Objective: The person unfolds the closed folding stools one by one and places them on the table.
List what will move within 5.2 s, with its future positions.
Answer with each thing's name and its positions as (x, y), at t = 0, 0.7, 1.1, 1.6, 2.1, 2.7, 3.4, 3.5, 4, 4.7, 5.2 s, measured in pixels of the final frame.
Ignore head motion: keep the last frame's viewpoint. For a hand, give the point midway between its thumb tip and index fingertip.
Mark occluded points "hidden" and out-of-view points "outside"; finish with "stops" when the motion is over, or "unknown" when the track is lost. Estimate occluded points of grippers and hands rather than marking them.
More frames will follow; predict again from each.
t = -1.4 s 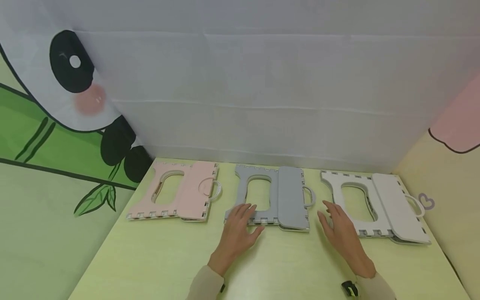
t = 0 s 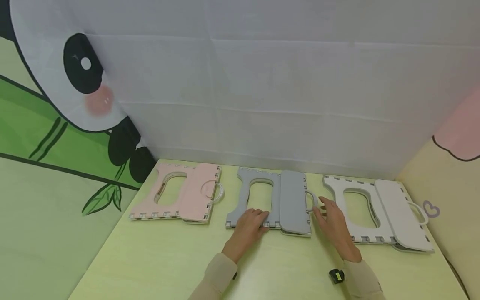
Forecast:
grey folding stool: (280, 201) (280, 201) (280, 201) (279, 201) (280, 201) (282, 201) (285, 199) (285, 199) (289, 198) (292, 194) (293, 192)
left hand: (261, 221) (261, 221) (261, 221) (261, 221) (261, 222) (264, 222) (267, 222) (268, 222) (272, 221) (276, 219) (278, 218)
right hand: (309, 202) (308, 199) (307, 199) (306, 200) (306, 201) (310, 199) (316, 195) (317, 194) (322, 189) (326, 182) (326, 178)

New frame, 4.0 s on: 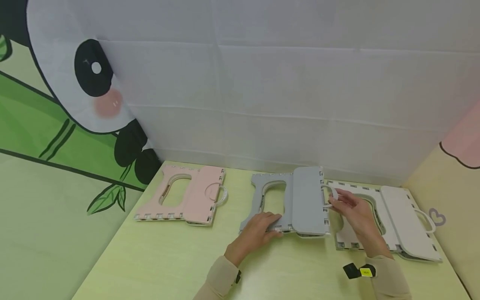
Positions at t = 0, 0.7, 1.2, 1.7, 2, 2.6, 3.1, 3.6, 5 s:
grey folding stool: (292, 202) (295, 198) (297, 196) (299, 194) (301, 193) (304, 190) (305, 188) (304, 186) (305, 178)
left hand: (275, 224) (279, 223) (280, 222) (283, 221) (284, 220) (285, 219) (287, 217) (289, 216) (296, 208)
right hand: (325, 193) (329, 187) (330, 182) (329, 175) (328, 171) (326, 165) (321, 159) (316, 155) (306, 144)

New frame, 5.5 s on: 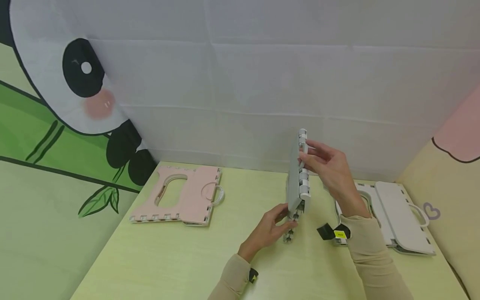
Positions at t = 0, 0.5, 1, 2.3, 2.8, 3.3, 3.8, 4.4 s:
right hand: (296, 147) (294, 151) (300, 156) (305, 179) (305, 187) (303, 193) (301, 200) (298, 208)

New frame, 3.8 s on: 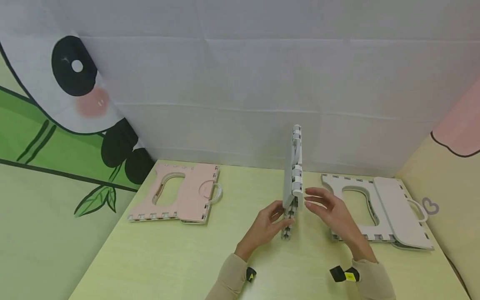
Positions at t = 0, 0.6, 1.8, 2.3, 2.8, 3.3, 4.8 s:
right hand: (299, 196) (296, 205) (287, 217) (286, 218) (285, 217) (284, 217) (288, 218)

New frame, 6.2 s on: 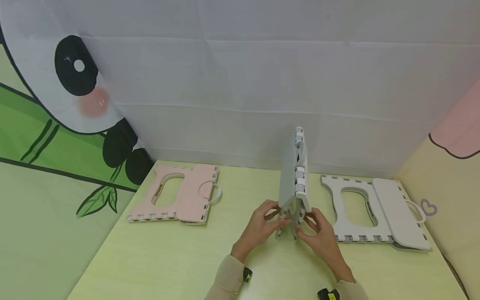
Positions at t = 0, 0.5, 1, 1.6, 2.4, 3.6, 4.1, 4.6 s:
left hand: (280, 213) (278, 213) (276, 213) (273, 212) (269, 212) (265, 211) stops

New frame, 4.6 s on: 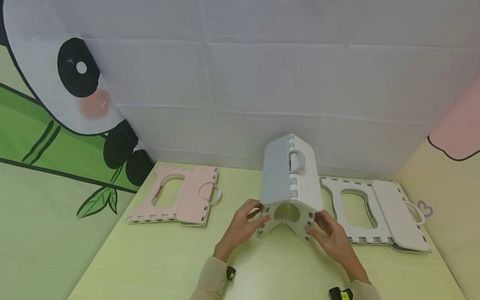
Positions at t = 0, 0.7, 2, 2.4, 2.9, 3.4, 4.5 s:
left hand: (262, 211) (260, 211) (259, 209) (254, 207) (249, 201) (250, 199) (267, 199)
right hand: (301, 220) (301, 220) (303, 218) (309, 215) (317, 210) (320, 205) (306, 204)

